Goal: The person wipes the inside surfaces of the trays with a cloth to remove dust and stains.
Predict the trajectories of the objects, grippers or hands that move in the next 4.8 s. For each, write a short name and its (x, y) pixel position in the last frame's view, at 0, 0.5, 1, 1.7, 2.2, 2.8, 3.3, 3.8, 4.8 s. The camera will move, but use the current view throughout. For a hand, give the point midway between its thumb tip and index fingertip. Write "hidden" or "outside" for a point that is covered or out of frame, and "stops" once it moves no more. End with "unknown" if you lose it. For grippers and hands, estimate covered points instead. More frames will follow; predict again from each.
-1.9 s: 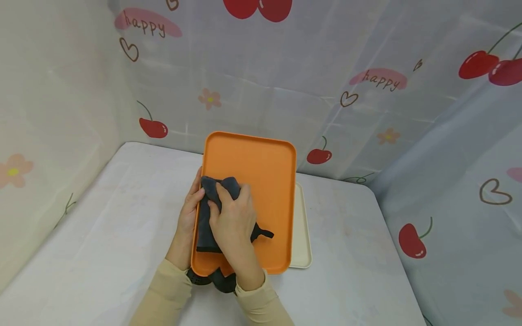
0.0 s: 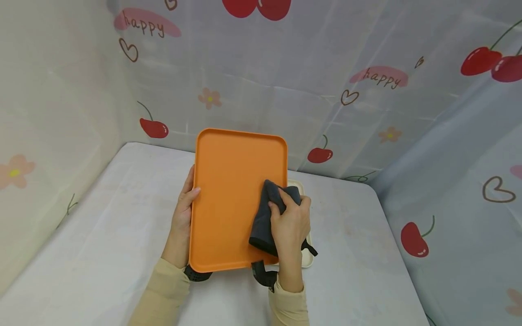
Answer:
dark gray cloth: (277, 217) (272, 218) (256, 217) (220, 223) (217, 223) (231, 223) (254, 221) (276, 223) (258, 226)
right hand: (277, 195) (275, 195) (258, 196) (216, 199) (212, 201) (224, 200) (250, 198) (274, 199) (257, 203)

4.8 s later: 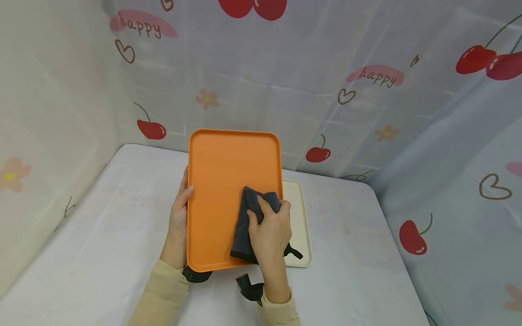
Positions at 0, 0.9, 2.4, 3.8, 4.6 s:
dark gray cloth: (257, 225) (217, 234) (252, 232) (266, 235) (227, 238)
right hand: (256, 203) (207, 211) (246, 210) (265, 212) (220, 217)

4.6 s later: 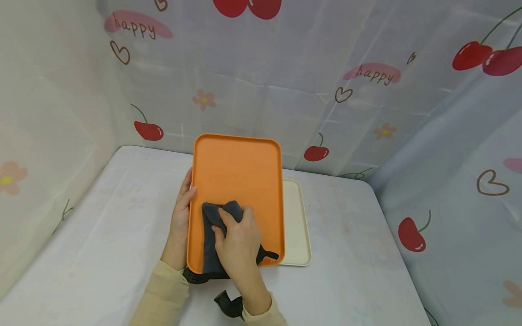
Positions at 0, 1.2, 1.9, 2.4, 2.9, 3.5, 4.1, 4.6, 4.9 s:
dark gray cloth: (225, 239) (223, 245) (264, 241) (271, 241) (268, 243) (251, 245) (212, 253) (215, 252) (219, 252)
right hand: (218, 218) (215, 223) (259, 218) (268, 218) (268, 219) (247, 222) (205, 230) (205, 230) (209, 230)

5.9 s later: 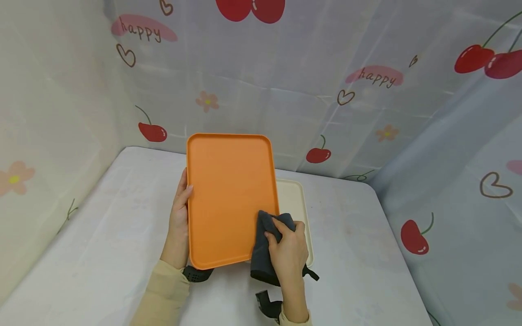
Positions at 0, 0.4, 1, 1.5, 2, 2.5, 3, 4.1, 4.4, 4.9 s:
dark gray cloth: (275, 248) (273, 249) (265, 249) (249, 250) (220, 255) (215, 261) (213, 268) (272, 260) (276, 260) (289, 253)
right hand: (270, 226) (271, 226) (265, 226) (247, 227) (213, 233) (205, 240) (203, 249) (266, 239) (271, 238) (288, 231)

